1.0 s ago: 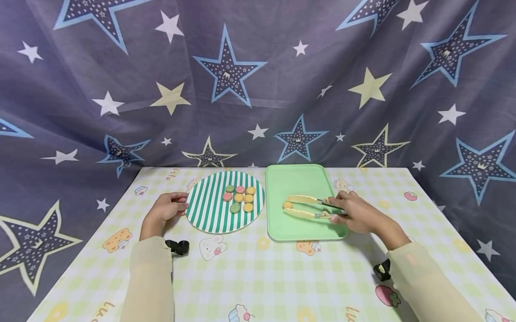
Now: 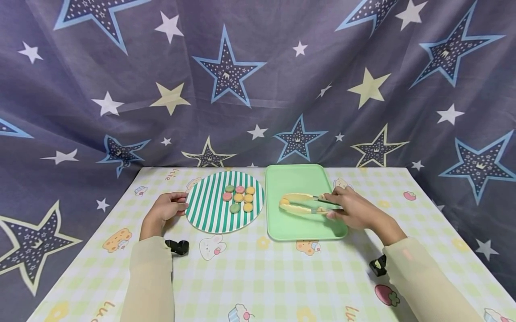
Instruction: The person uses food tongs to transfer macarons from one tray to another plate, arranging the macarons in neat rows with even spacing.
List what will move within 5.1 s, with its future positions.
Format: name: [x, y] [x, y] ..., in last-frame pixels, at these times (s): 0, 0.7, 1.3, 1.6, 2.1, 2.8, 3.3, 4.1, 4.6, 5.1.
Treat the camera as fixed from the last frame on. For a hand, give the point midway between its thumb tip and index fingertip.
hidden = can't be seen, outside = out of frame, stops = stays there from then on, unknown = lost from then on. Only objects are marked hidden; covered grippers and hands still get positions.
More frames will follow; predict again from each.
yellow-tipped food tongs: [311, 204] [289, 199] [267, 199] [259, 200] [250, 203] [252, 202] [270, 195] [305, 182] [335, 179] [355, 179]
yellow macaron: [285, 202] [262, 200] [241, 200] [234, 203] [224, 207] stops
right hand: [317, 204] [295, 200] [273, 199] [265, 200] [256, 202] [261, 200] [278, 195] [309, 185] [334, 183] [355, 185]

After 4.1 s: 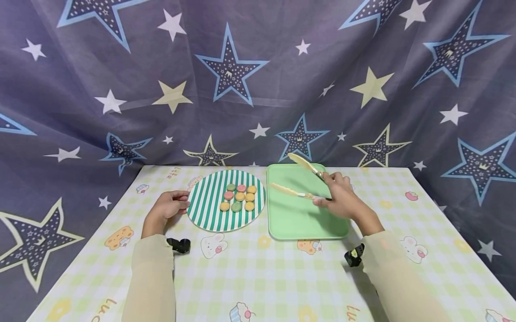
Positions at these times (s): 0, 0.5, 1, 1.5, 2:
yellow-tipped food tongs: [306, 182] [336, 178] [357, 179] [361, 183] [362, 184]
right hand: [311, 184] [336, 183] [356, 185] [357, 194] [357, 196]

